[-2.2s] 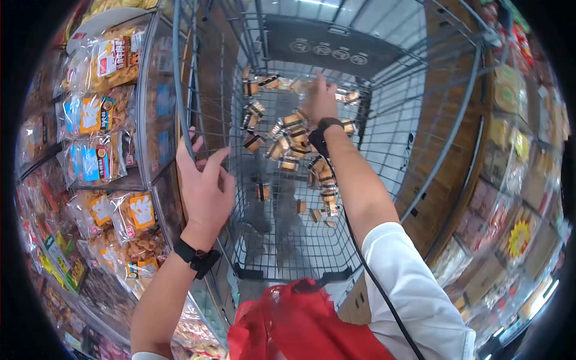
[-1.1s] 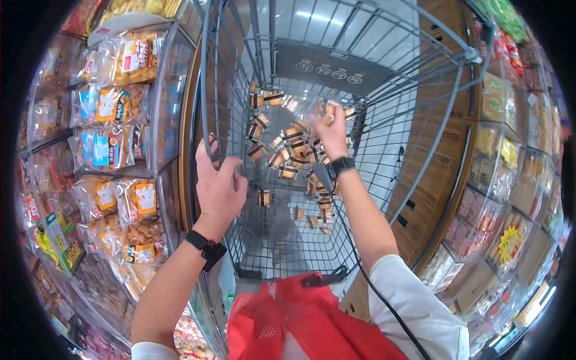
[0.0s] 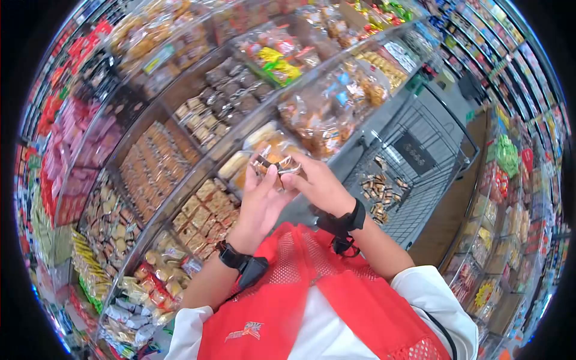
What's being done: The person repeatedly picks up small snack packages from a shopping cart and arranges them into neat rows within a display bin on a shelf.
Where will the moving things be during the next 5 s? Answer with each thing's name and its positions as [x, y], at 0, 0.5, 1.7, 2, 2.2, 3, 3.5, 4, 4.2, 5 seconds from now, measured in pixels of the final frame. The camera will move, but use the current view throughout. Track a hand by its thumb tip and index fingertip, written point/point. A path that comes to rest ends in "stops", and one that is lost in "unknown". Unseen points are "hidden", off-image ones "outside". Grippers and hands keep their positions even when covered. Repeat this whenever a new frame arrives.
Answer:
bunch of small wrapped brown snack cakes: [275, 166] [213, 171] [213, 167] [216, 165] [217, 164] [218, 160] [218, 174] [214, 171] [205, 167] [154, 124]
left hand: [273, 168]/[268, 149] [197, 174]/[196, 162] [215, 177]/[200, 152] [213, 175]/[195, 150] [218, 174]/[198, 150] [203, 170]/[198, 148] [205, 181]/[207, 157] [200, 180]/[205, 158] [196, 179]/[197, 157] [158, 143]/[157, 134]
right hand: [283, 178]/[285, 151] [221, 177]/[227, 160] [221, 160]/[223, 163] [234, 149]/[233, 146] [229, 157]/[237, 144] [229, 167]/[241, 145] [225, 176]/[226, 157] [209, 174]/[219, 156] [195, 181]/[208, 153] [156, 123]/[149, 115]

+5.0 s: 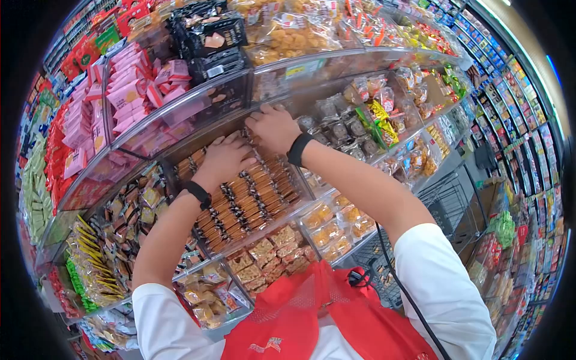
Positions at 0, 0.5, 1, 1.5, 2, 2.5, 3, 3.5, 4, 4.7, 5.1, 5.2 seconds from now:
bunch of small wrapped brown snack cakes: [255, 138] [248, 144] [266, 139] hidden hidden hidden hidden hidden hidden hidden hidden hidden
left hand: [253, 162]/[249, 148] [244, 163]/[248, 150] [266, 145]/[256, 129] [264, 139]/[255, 127] [246, 134]/[244, 128] [409, 248]/[413, 236] [419, 214]/[420, 209] stops
right hand: [260, 139]/[254, 125] [249, 139]/[249, 135] [292, 124]/[290, 118] [423, 217]/[418, 214] [432, 280]/[429, 278] [407, 257]/[407, 256] [409, 223]/[413, 220] [412, 224]/[414, 223] [407, 206]/[409, 203] [410, 211]/[411, 208] stops

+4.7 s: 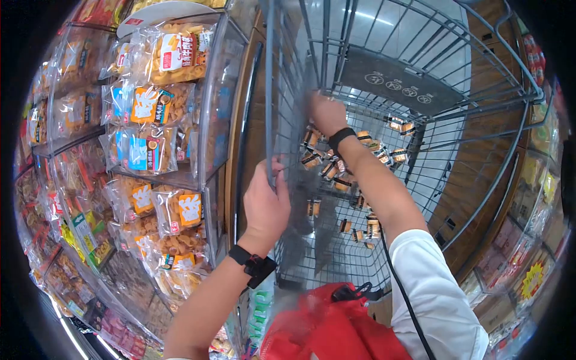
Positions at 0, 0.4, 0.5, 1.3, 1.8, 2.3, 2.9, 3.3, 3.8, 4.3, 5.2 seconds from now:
bunch of small wrapped brown snack cakes: hidden [317, 105] [315, 103] [314, 102] [339, 110] [340, 114] [334, 112] [337, 108] [339, 110] [331, 112] [317, 115]
right hand: [317, 106]/[315, 98] [325, 118]/[327, 108] [321, 111]/[325, 98] [315, 105]/[318, 97] [335, 112]/[342, 106] [342, 121]/[341, 108] [334, 117]/[337, 107] [337, 116]/[341, 108] [342, 119]/[339, 109] [342, 141]/[334, 136] [323, 128]/[319, 118]

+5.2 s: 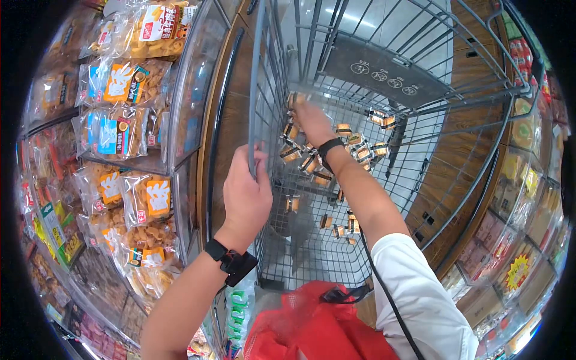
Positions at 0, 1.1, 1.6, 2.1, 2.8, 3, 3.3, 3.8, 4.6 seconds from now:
bunch of small wrapped brown snack cakes: [296, 104] outside outside [98, 341] [87, 315] [87, 316] [89, 316] [89, 312] [86, 306]
left hand: [260, 164]/[259, 153] outside outside/[113, 356] [99, 343]/[99, 333] [92, 311]/[91, 308] [97, 318]/[94, 313] [102, 321]/[97, 313] [103, 321]/[97, 313] unknown
right hand: [302, 118]/[298, 108] outside outside [104, 347]/[95, 342] [93, 315]/[86, 313] [91, 317]/[85, 313] [91, 316]/[84, 312] [90, 312]/[87, 309] [95, 311]/[95, 307]

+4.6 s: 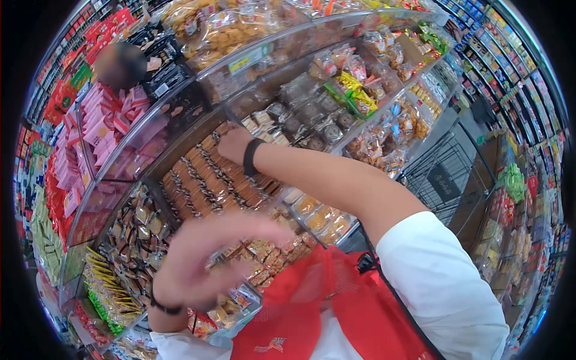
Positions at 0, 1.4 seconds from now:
left hand: [257, 258]/[276, 235] [417, 194]/[414, 181]
right hand: [232, 152]/[232, 152] [423, 236]/[420, 238]

